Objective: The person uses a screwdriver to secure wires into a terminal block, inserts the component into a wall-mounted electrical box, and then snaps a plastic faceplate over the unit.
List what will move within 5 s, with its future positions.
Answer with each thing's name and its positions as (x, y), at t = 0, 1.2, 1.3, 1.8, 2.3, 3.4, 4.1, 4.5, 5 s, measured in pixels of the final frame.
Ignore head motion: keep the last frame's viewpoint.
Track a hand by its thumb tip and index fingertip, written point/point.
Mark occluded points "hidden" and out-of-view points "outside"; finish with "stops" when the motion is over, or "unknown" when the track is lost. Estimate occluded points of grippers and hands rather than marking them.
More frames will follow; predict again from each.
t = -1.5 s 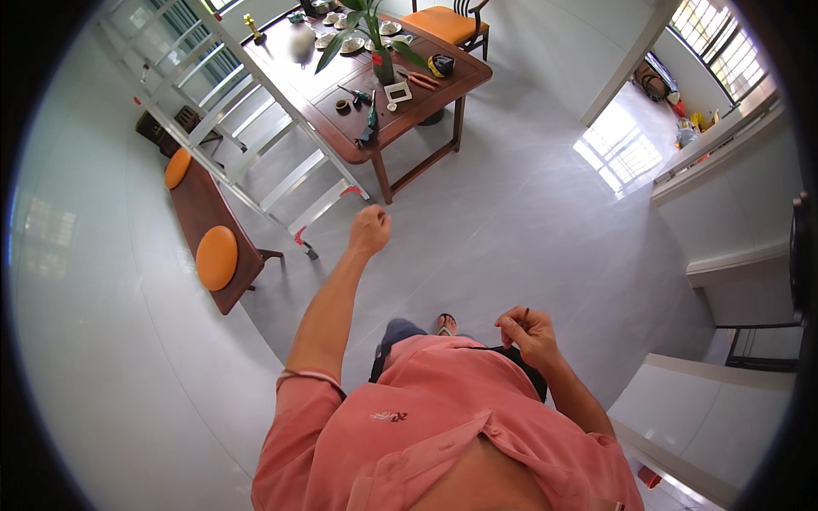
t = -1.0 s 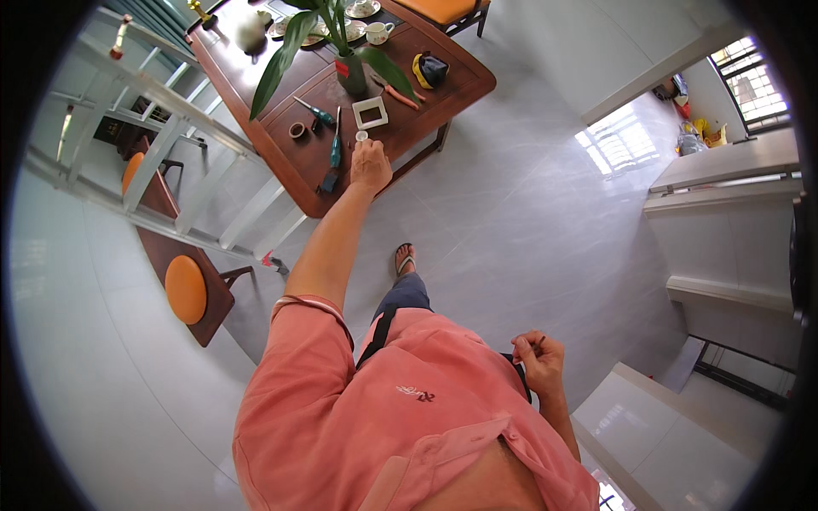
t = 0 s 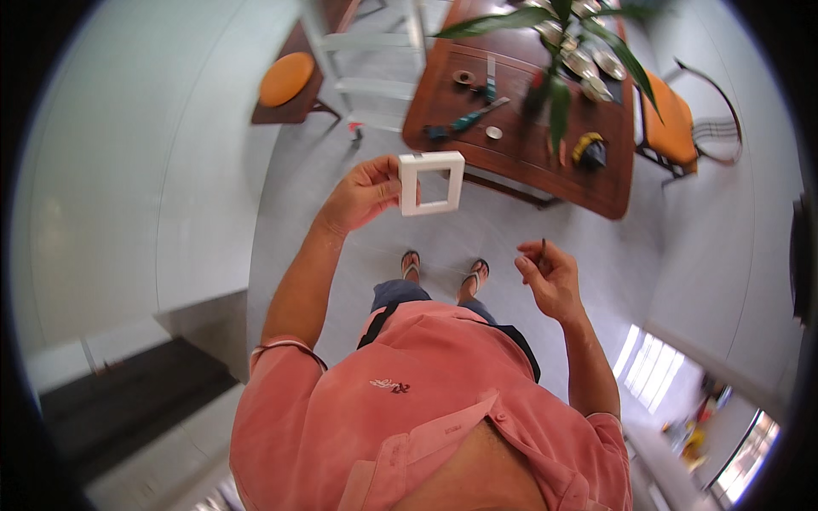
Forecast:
white square faceplate frame: (431, 183) (199, 423) (193, 423) (171, 449) (159, 492) (153, 490) stops
thin metal screwdriver: (542, 252) (190, 379) (184, 381) (169, 418) (159, 431) (163, 436) stops
left hand: (402, 180)/(411, 174) (225, 415)/(200, 430) (220, 417)/(197, 432) (189, 448)/(172, 459) (164, 488)/(152, 494) stops
right hand: (517, 261)/(519, 255) (202, 403)/(200, 397) (198, 404)/(197, 400) (176, 433)/(177, 431) (166, 440)/(169, 441) stops

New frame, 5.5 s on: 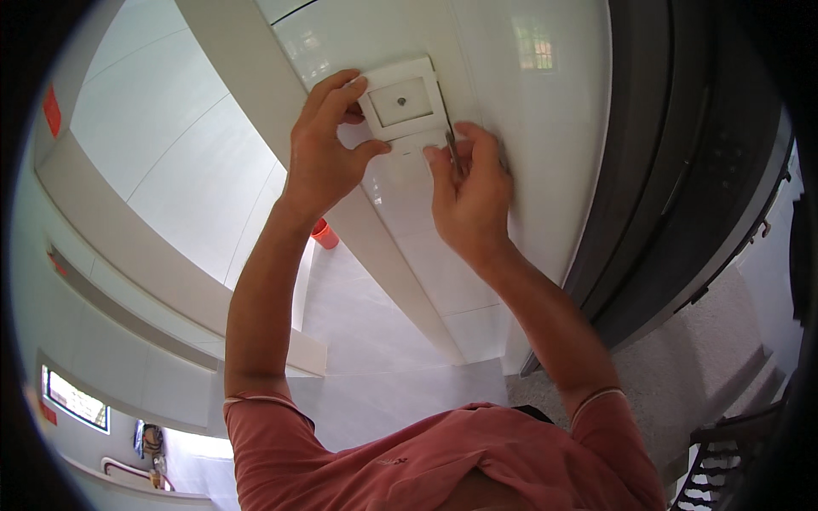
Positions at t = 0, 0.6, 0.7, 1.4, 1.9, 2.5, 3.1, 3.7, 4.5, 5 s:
white square faceplate frame: (401, 98) (424, 98) (422, 98) (430, 96) (411, 98) (416, 99) (415, 98) (393, 101) (399, 108) (399, 108)
thin metal screwdriver: (454, 152) (471, 111) (460, 109) (480, 85) (455, 10) (473, 113) (458, 68) (371, 24) (445, 325) (461, 403)
left hand: (382, 141)/(369, 79) (404, 138)/(384, 81) (401, 136)/(383, 81) (403, 139)/(382, 82) (405, 139)/(383, 82) (405, 136)/(385, 81) (404, 135)/(387, 80) (398, 136)/(367, 85) (365, 166)/(341, 141) (391, 132)/(365, 73)
right hand: (427, 161)/(446, 137) (461, 119)/(463, 125) (462, 119)/(462, 119) (468, 99)/(471, 100) outside (439, 47)/(455, 34) (427, 39)/(441, 26) outside (296, 229)/(292, 223) (467, 377)/(472, 382)

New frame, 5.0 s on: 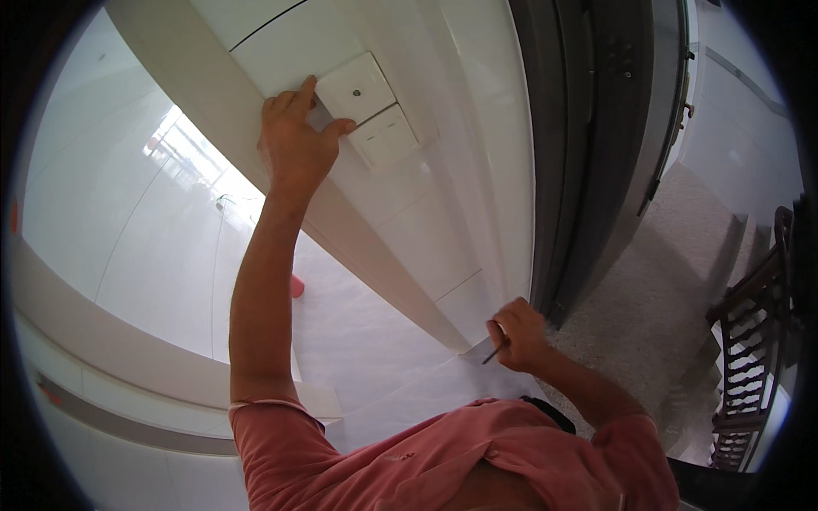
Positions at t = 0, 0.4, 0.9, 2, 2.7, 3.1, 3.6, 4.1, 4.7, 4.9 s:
thin metal screwdriver: (495, 351) (498, 361) (503, 382) outside outside outside hidden hidden hidden hidden
left hand: (349, 127)/(317, 83) (332, 108)/(313, 89) (367, 94)/(352, 74) (441, 406)/(447, 400) outside outside outside outside unknown
right hand: (488, 326)/(495, 327) (497, 338)/(503, 341) (506, 368)/(512, 370) outside outside outside unknown

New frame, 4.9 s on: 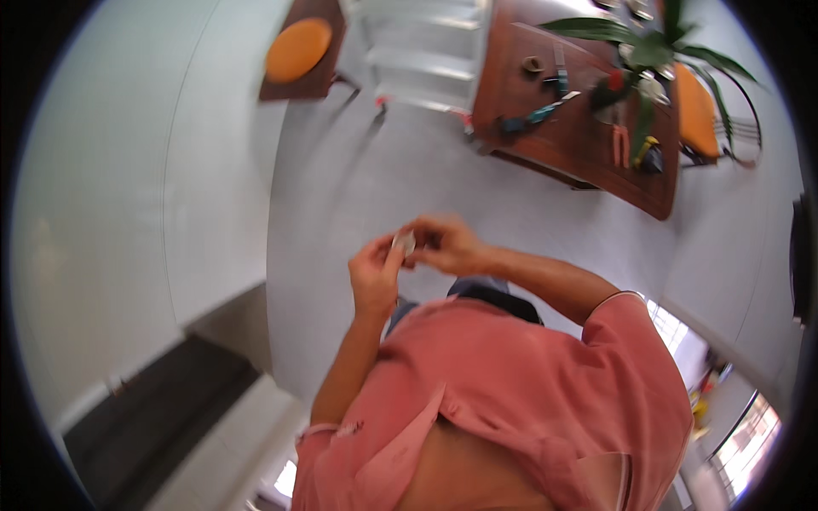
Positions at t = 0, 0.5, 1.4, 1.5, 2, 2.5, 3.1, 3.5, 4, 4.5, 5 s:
small round white knob: (405, 243) (257, 373) (212, 444) (208, 445) (217, 468) (217, 481) (202, 479) (198, 485) (198, 490) (226, 505) (272, 509)
thin metal screwdriver: hidden (284, 323) (198, 416) (194, 421) (206, 454) (215, 465) (201, 466) (197, 472) (192, 478) (217, 495) (268, 498)
left hand: (399, 248)/(402, 234) (279, 357)/(270, 336) (223, 435)/(217, 431) (218, 435)/(214, 433) (220, 456)/(223, 456) (224, 473)/(221, 474) (209, 474)/(209, 474) (204, 480)/(204, 485) (200, 484)/(203, 497) (226, 496)/(231, 505) (269, 496)/(276, 502)
right hand: (411, 264)/(401, 243) (287, 357)/(267, 346) (220, 427)/(215, 432) (214, 430)/(212, 434) (215, 457)/(223, 459) (223, 469)/(220, 473) (209, 472)/(204, 475) (207, 478)/(202, 482) (203, 484)/(201, 487) (229, 496)/(230, 502) (272, 496)/(275, 499)

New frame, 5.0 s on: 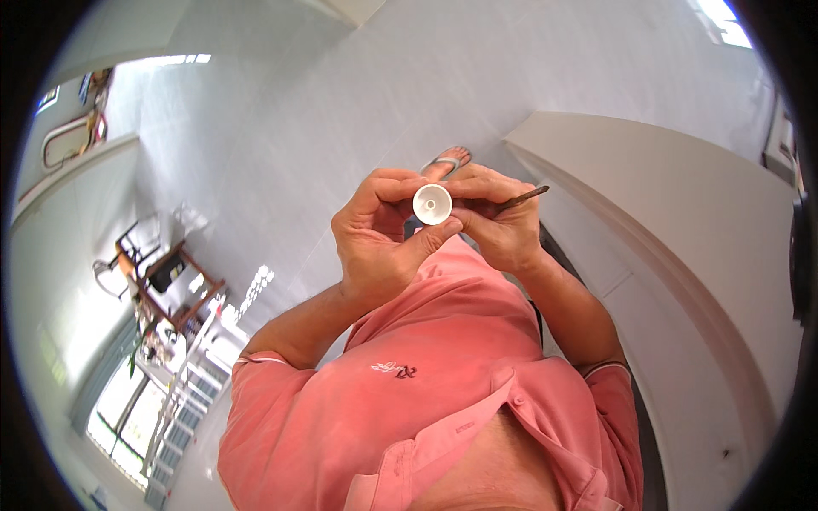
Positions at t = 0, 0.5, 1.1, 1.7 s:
small round white knob: (432, 204) (354, 222) stops
thin metal screwdriver: (520, 199) (414, 191) stops
left hand: (449, 228)/(430, 192) (373, 233)/(342, 208) (372, 234)/(346, 212) (372, 230)/(352, 205)
right hand: (442, 214)/(438, 196) (365, 221)/(354, 214) stops

